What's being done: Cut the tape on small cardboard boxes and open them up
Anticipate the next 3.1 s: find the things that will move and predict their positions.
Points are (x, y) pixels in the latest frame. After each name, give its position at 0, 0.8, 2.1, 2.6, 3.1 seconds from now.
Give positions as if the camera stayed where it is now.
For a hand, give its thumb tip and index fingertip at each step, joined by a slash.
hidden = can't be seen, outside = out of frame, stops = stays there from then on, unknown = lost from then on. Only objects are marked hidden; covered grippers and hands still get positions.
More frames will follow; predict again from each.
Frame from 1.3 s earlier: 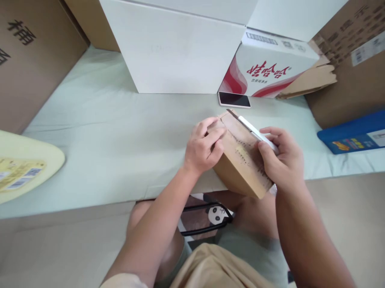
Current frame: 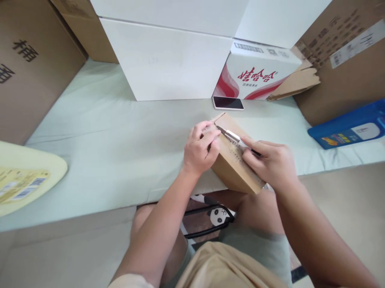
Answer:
small brown cardboard box: (235, 156) (220, 123) (221, 138) (221, 138) (216, 123)
white utility knife: (233, 138) (252, 157) hidden hidden (251, 158)
left hand: (214, 140)/(220, 132) (169, 124)/(174, 115) (186, 133)/(185, 132) (184, 132)/(186, 128) unknown
right hand: (247, 149)/(239, 141) (251, 166)/(247, 159) (235, 166)/(246, 146) (235, 163)/(238, 152) (219, 149)/(220, 148)

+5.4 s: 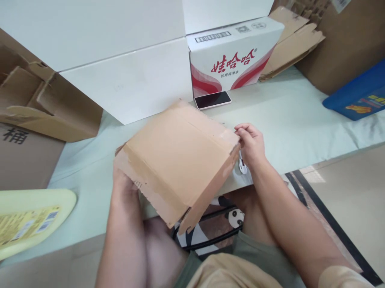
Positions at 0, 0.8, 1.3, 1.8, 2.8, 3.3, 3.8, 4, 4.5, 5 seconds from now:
small brown cardboard box: (177, 164) (190, 186) (166, 145) (174, 137) (181, 87) (205, 99) (373, 51) (310, 10) hidden hidden
right hand: (236, 127)/(236, 131) (212, 151)/(210, 144) (224, 132)/(223, 132) (225, 133)/(226, 129) (233, 127)/(224, 127) (256, 126)/(247, 127) (330, 103)/(346, 112) (317, 65)/(318, 63) (235, 111)/(239, 113) (89, 142)/(91, 142)

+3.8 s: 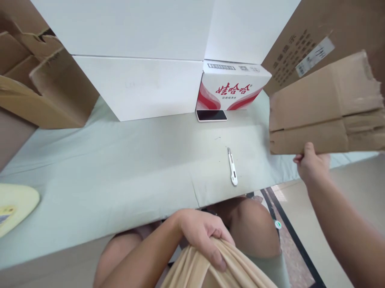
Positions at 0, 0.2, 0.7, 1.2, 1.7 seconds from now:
small brown cardboard box: (325, 108) (290, 72) hidden hidden hidden
left hand: outside/(226, 269) (214, 285)/(222, 257) outside/(215, 266) outside/(94, 272) outside/(62, 265)
right hand: (301, 136)/(310, 144) (292, 108)/(293, 107) (235, 129)/(237, 131) (85, 132)/(86, 133) (54, 114)/(50, 106)

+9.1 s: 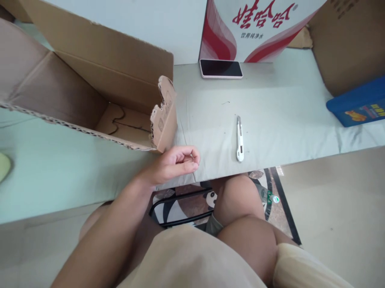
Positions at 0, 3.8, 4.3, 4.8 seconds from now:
small brown cardboard box with torn flap: (102, 96) (102, 96) (102, 96) (131, 106)

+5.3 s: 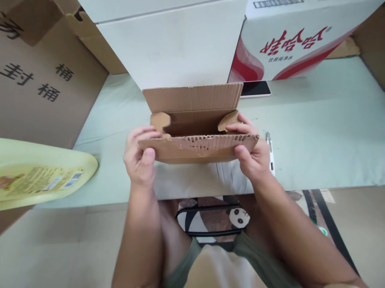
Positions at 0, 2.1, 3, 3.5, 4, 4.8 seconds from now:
white utility knife: (270, 154) (270, 154) (249, 142) (264, 105) (248, 144) (247, 149)
small brown cardboard box with torn flap: (196, 132) (187, 141) (191, 141) (223, 160) stops
right hand: (235, 147)/(231, 146) (219, 157)/(211, 152) (251, 149)/(255, 149) (254, 121)/(261, 108) (229, 135)/(225, 134) (230, 141)/(227, 143)

